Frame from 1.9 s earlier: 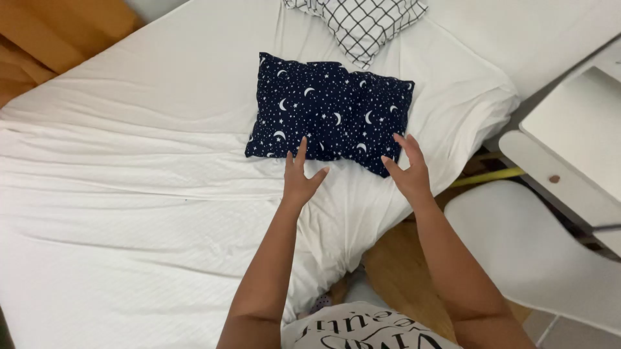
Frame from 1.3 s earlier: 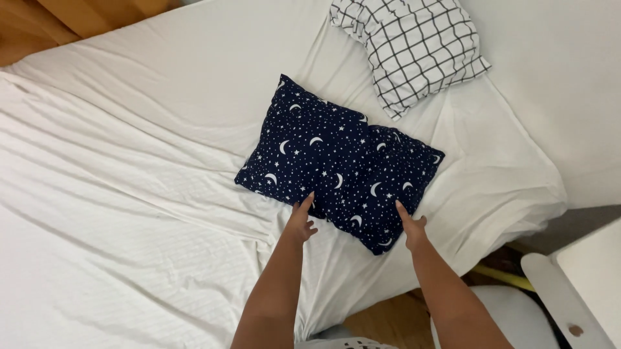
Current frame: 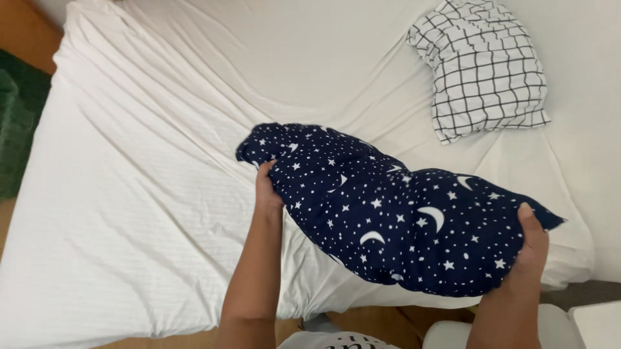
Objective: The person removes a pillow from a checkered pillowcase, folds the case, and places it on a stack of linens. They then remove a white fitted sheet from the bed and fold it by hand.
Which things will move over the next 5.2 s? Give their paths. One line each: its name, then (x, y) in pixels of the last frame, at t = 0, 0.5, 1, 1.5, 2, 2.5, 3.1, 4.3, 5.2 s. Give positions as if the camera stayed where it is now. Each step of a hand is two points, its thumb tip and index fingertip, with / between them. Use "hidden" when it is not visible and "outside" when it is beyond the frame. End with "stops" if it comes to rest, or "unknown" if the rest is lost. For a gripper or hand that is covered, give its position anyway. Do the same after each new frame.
navy moon-and-star pillow: (393, 215) (277, 208) (283, 214) (268, 201) (132, 203) (59, 216) (30, 161) outside outside
left hand: (275, 161)/(287, 153) (179, 215)/(182, 202) (199, 238)/(214, 220) (138, 272)/(164, 246) outside outside outside outside outside
right hand: (523, 208)/(509, 203) (381, 208)/(376, 204) (342, 232)/(371, 242) (313, 244)/(299, 239) (237, 220)/(224, 213) (112, 204)/(102, 194) outside outside outside

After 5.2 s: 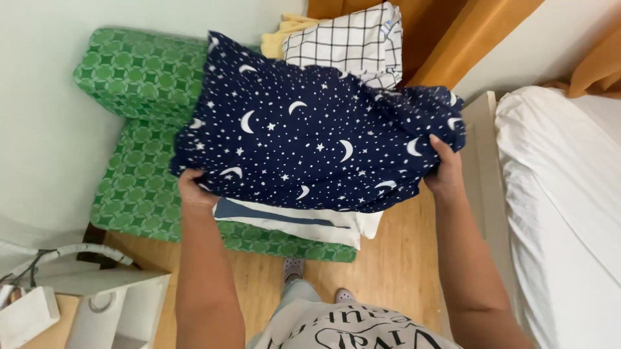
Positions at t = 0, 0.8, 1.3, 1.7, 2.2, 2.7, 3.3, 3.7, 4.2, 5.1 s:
navy moon-and-star pillow: (310, 136) (331, 174) (319, 156) (311, 130) (311, 130) (311, 130) (311, 130) (311, 130) hidden hidden
left hand: (199, 171)/(208, 155) (315, 175)/(307, 145) (338, 184)/(331, 147) (392, 243)/(391, 201) outside/(517, 309) outside outside outside outside outside
right hand: (433, 137)/(432, 118) (351, 196)/(368, 168) (379, 203)/(402, 177) (429, 269)/(456, 250) outside outside outside outside outside outside

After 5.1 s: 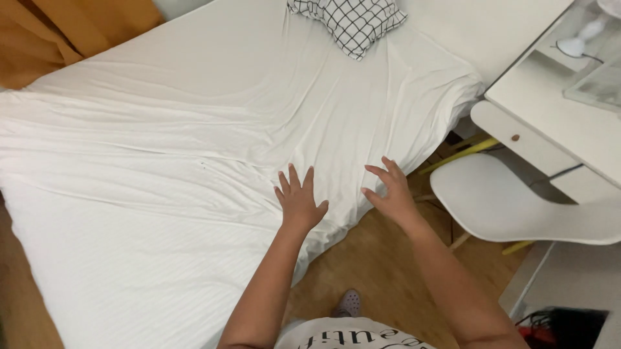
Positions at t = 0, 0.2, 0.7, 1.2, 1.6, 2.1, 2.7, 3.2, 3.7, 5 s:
white checkered pillowcase: (349, 19) (349, 19) (349, 19) (349, 19) (349, 19) (339, 13) (342, 16) (344, 40) (363, 84) (332, 88)
left hand: (327, 203)/(310, 165) (337, 190)/(318, 156) (336, 130)/(320, 104) (340, 72)/(325, 49) (350, 48)/(331, 27) (353, 38)/(335, 26) (345, 24)/(326, 15) (327, 18)/(302, 31) (314, 64)/(315, 72) (321, 83)/(315, 70)
right hand: (363, 192)/(367, 169) (372, 169)/(374, 145) (369, 107)/(370, 88) (376, 43)/(380, 34) (369, 28)/(381, 39) (350, 30)/(358, 47) (357, 43)/(359, 45) (358, 26)/(354, 26) (397, 48)/(384, 44) (344, 18)/(341, 15)

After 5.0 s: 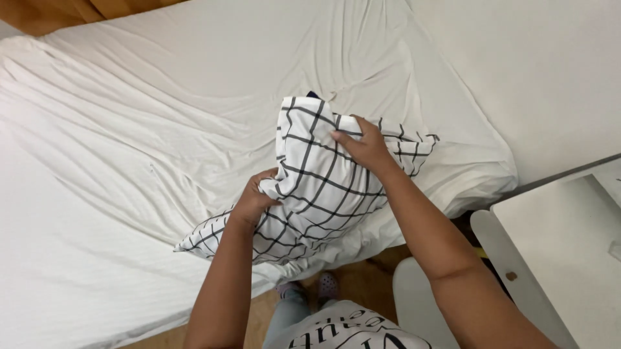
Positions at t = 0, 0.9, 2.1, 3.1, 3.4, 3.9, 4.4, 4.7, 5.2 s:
white checkered pillowcase: (315, 189) (217, 192) (218, 200) (193, 207) (185, 213) (198, 221) (192, 217) (191, 217) (244, 223)
navy moon-and-star pillow: hidden (201, 136) (223, 133) (210, 134) (213, 149) (172, 127) (229, 137) (246, 136) (269, 146)
left hand: (282, 201)/(283, 180) (158, 153)/(141, 128) (149, 158)/(136, 138) (216, 156)/(204, 131) (202, 145)/(199, 148) (109, 77)/(119, 85) (188, 99)/(190, 107) (215, 159)/(176, 112) (187, 213)/(180, 191)
right hand: (332, 138)/(335, 126) (250, 158)/(255, 157) (292, 143)/(290, 120) (229, 166)/(233, 123) (247, 183)/(251, 173) (285, 207)/(284, 204) (228, 160)/(233, 127) (248, 141)/(248, 128) (324, 123)/(331, 110)

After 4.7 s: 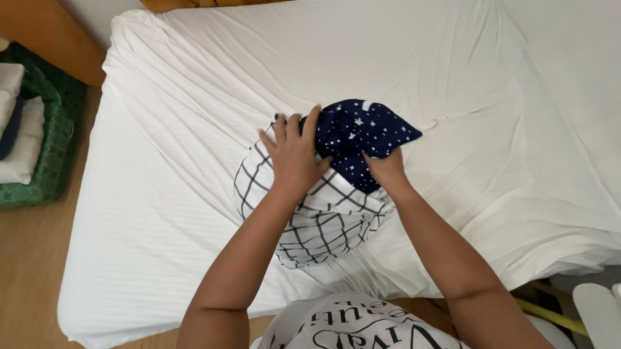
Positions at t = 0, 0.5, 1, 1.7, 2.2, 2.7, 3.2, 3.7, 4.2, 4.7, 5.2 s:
white checkered pillowcase: (310, 213) (329, 224) (329, 232) (324, 210) (301, 205) (333, 267) (302, 225) (229, 150) (250, 173) (285, 204) (264, 179)
navy moon-and-star pillow: (359, 141) (371, 153) (353, 154) (339, 117) (378, 109) (364, 134) (378, 116) (340, 150) (340, 190) (359, 207) (353, 145)
left hand: (337, 160)/(317, 107) (272, 199)/(269, 176) (290, 207)/(294, 195) (275, 180)/(271, 171) (270, 158)/(280, 114) (336, 163)/(339, 140) (266, 135)/(274, 137) (268, 113)/(281, 113) (287, 140)/(291, 131) (301, 140)/(323, 127) (205, 129)/(203, 126)
right hand: (360, 146)/(363, 132) (439, 143)/(450, 131) (338, 171)/(367, 115) (359, 85)/(368, 68) (435, 38)/(459, 12) (394, 76)/(414, 48) (529, 62)/(534, 42) (390, 132)/(395, 108) (315, 152)/(319, 141) (336, 166)/(340, 167) (419, 162)/(430, 161)

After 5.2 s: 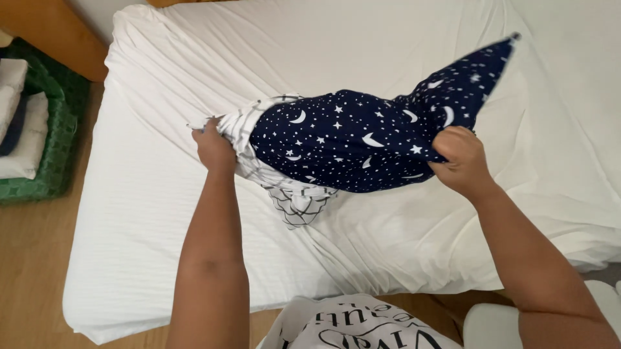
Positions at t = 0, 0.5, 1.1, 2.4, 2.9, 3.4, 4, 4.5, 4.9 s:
white checkered pillowcase: (272, 174) (293, 177) (291, 182) (229, 180) (219, 141) (218, 174) (228, 174) (226, 194) (213, 215)
navy moon-and-star pillow: (364, 141) (359, 191) (366, 189) (404, 125) (295, 215) stops
left hand: (212, 123)/(210, 121) (278, 140)/(286, 127) (281, 150)/(283, 137) (184, 161)/(187, 147) (188, 138)/(195, 131) (180, 134)/(156, 137) (214, 162)/(236, 159) (200, 166)/(212, 150) (84, 191)/(107, 173)
right hand: (431, 158)/(444, 157) (359, 171)/(357, 131) (334, 199)/(342, 163) (458, 88)/(469, 73) (282, 175)/(292, 138) (258, 160)/(253, 156) (252, 209)/(243, 197) (280, 202)/(291, 165) (336, 161)/(335, 160)

